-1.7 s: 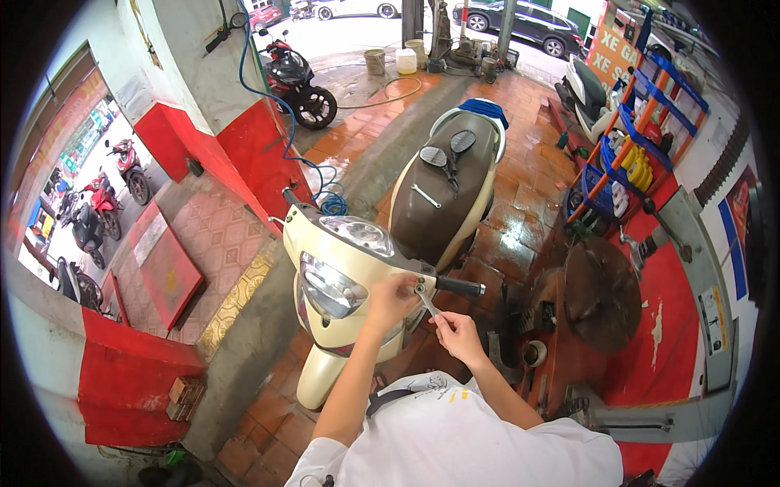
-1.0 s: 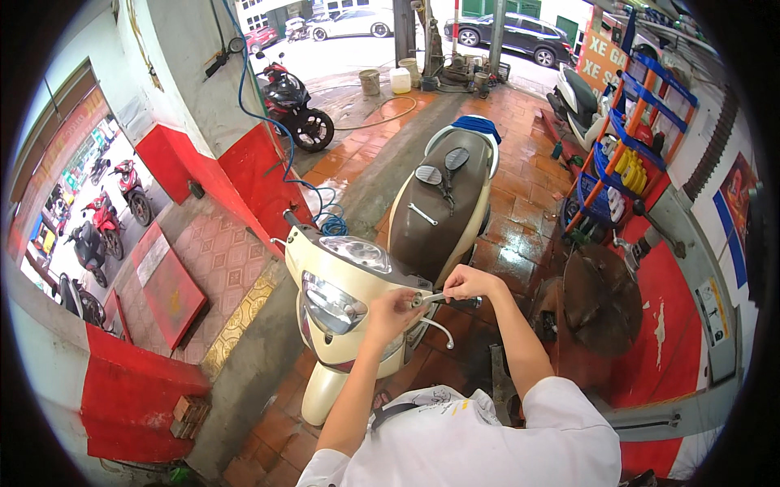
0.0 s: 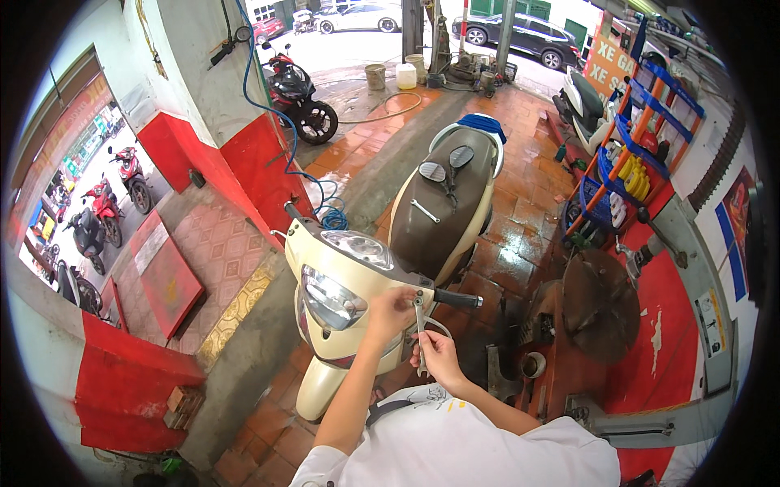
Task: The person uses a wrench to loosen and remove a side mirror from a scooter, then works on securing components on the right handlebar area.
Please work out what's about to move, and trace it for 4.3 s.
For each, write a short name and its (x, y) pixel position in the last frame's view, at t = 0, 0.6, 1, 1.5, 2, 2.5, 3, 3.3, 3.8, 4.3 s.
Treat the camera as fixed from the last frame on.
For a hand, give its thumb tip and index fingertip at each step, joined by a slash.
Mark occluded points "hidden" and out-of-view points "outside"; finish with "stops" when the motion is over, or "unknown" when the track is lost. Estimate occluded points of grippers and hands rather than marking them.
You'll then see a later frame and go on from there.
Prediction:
long silver combination wrench: (420, 335) (443, 294) (436, 320) (413, 337) (441, 293) (441, 323) (419, 335) (439, 325) (456, 285) (425, 334)
right hand: (421, 334)/(411, 340) (448, 291)/(448, 298) (440, 325)/(434, 330) (414, 335)/(405, 340) (444, 292)/(447, 298) (445, 322)/(437, 327) (420, 337)/(411, 340) (439, 326)/(433, 334) (453, 287)/(456, 300) (426, 335)/(419, 343)

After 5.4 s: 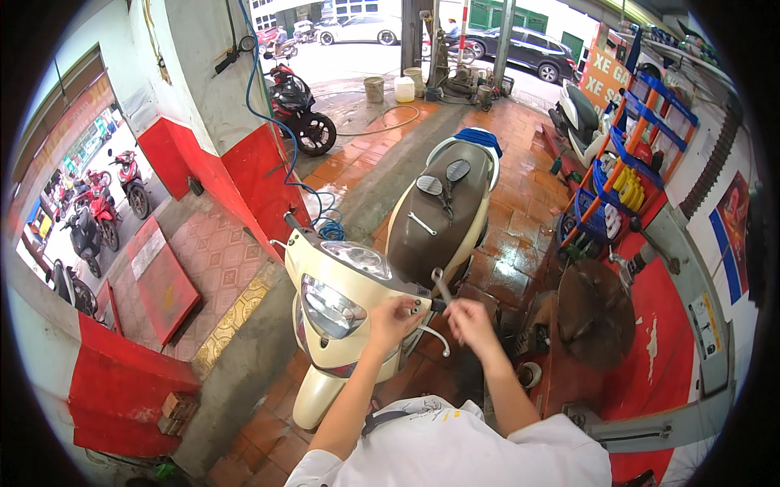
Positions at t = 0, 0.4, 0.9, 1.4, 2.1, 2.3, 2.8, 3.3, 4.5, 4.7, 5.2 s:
long silver combination wrench: (447, 298) (440, 336) (442, 345) (444, 358) (455, 340) (452, 316) (452, 222) (437, 220) (303, 291) (293, 286) (276, 256)
small metal mirror adapter bolt: (412, 310) (417, 311) hidden hidden (435, 335) (430, 312) (440, 223) (428, 221) stops
left hand: (421, 315)/(413, 301) (416, 317)/(422, 303) (423, 315)/(413, 307) (411, 312)/(422, 308) (429, 330)/(429, 321) (429, 313)/(429, 304) (405, 267)/(401, 267) (404, 273)/(397, 272) (297, 282)/(307, 289) (283, 266)/(290, 276) (277, 255)/(274, 260)
right hand: (451, 306)/(446, 318) (442, 338)/(434, 347) (442, 346)/(432, 354) (444, 356)/(433, 363) (435, 349)/(441, 341) (438, 323)/(440, 318) (444, 229)/(446, 229) (434, 223)/(439, 223) (307, 299)/(310, 283) (292, 303)/(295, 285) (310, 283)/(304, 279)

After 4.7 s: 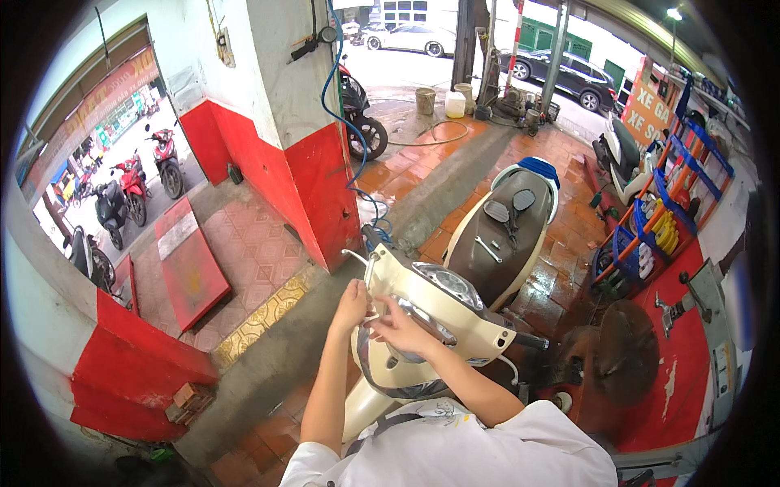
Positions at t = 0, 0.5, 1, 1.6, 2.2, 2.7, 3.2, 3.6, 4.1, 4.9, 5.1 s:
long silver combination wrench: (368, 304) (350, 269) (356, 271) (358, 275) (355, 275) (357, 276) (360, 281) (361, 258) (364, 252) (362, 251) (354, 252)
left hand: (360, 282)/(365, 293) (353, 269)/(346, 273) (356, 274)/(353, 276) (365, 273)/(352, 290) (363, 273)/(350, 289) (365, 275)/(350, 291) (363, 276)/(354, 297) (373, 264)/(364, 261) stops
right hand: (374, 324)/(375, 305) (403, 307)/(395, 302) (377, 297)/(370, 290) (350, 246)/(350, 239) (367, 238)/(371, 230) (355, 240)/(361, 245) (355, 244)/(364, 253) stops

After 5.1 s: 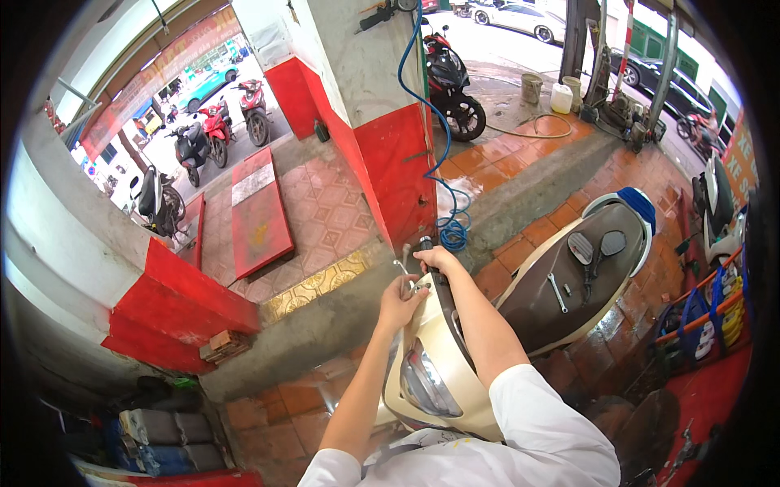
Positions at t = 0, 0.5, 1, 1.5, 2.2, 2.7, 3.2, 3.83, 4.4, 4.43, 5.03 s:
long silver combination wrench: (405, 269) (418, 271) (404, 270) (411, 270) (392, 283) (421, 260) (472, 283) (452, 284) stops
left hand: (424, 288)/(418, 282) (430, 291)/(423, 286) (425, 288)/(419, 282) (428, 290)/(423, 281) (388, 269)/(400, 266) (411, 263)/(413, 250) (432, 281)/(431, 273) (426, 283)/(428, 276) stops
right hand: (413, 254)/(421, 265) (416, 253)/(424, 266) (414, 254)/(422, 267) (415, 254)/(423, 267) (422, 245)/(432, 255) (422, 279)/(427, 262) (467, 295)/(474, 287) (455, 300)/(462, 296) stops

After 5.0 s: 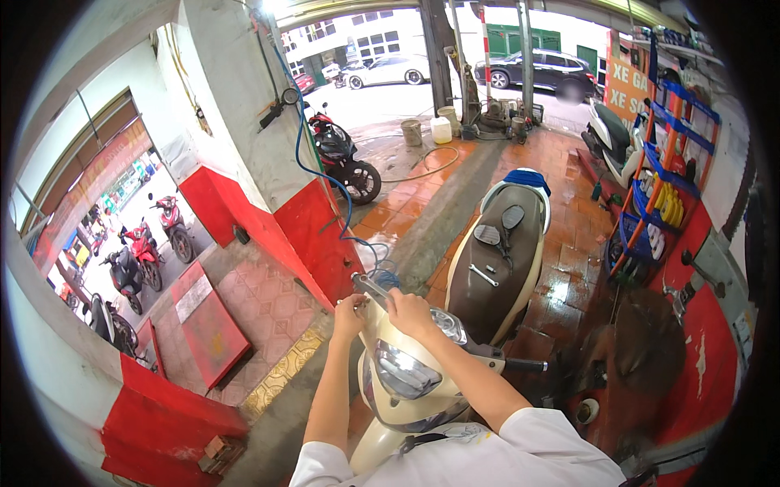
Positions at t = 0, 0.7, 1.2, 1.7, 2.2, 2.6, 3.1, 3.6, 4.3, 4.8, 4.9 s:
small metal mirror adapter bolt: (362, 304) (365, 302) (364, 300) (362, 304) (364, 300) (365, 300) (364, 301) (362, 303) (358, 305) (359, 287) (369, 294)
left hand: (364, 307)/(364, 300) (367, 306)/(366, 299) (370, 301)/(359, 300) (365, 308)/(366, 304) (369, 302)/(359, 301) (368, 307)/(368, 302) (369, 302)/(359, 302) (364, 306)/(364, 296) (362, 307)/(361, 302) (357, 288)/(357, 284) (362, 298)/(364, 292)

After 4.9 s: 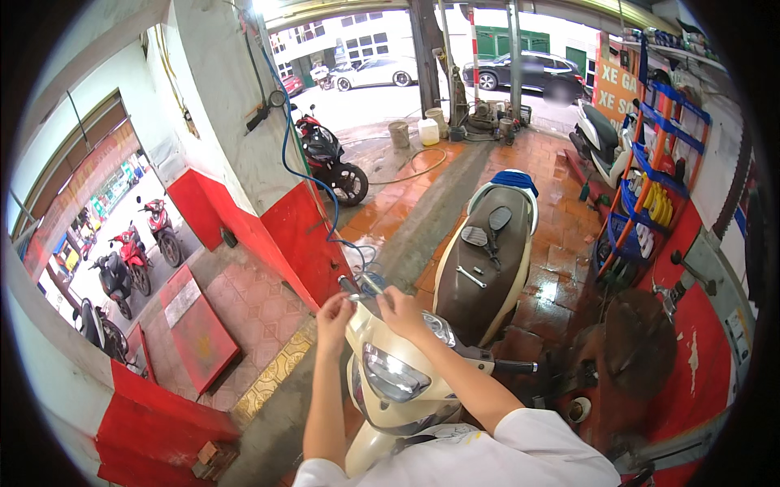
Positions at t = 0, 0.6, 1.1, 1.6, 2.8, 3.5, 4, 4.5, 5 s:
long silver combination wrench: (375, 289) (469, 315) (553, 335) (547, 322) (471, 267) (477, 262) stops
small metal mirror adapter bolt: (353, 298) (422, 331) (529, 347) (527, 336) (473, 273) stops
left hand: (347, 303)/(349, 296) (414, 338)/(418, 327) (518, 341)/(525, 334) (518, 338)/(525, 328) (454, 302)/(451, 301) (453, 304)/(450, 303) (454, 305)/(452, 304) (472, 310)/(466, 312) (467, 414)/(478, 398)
right hand: (378, 300)/(384, 298) (419, 339)/(422, 333) (523, 350)/(523, 348) (524, 346)/(522, 341) (474, 278)/(479, 278) (484, 272)/(485, 270) (489, 264)/(488, 263) (543, 295)/(516, 297) (565, 386)/(503, 374)

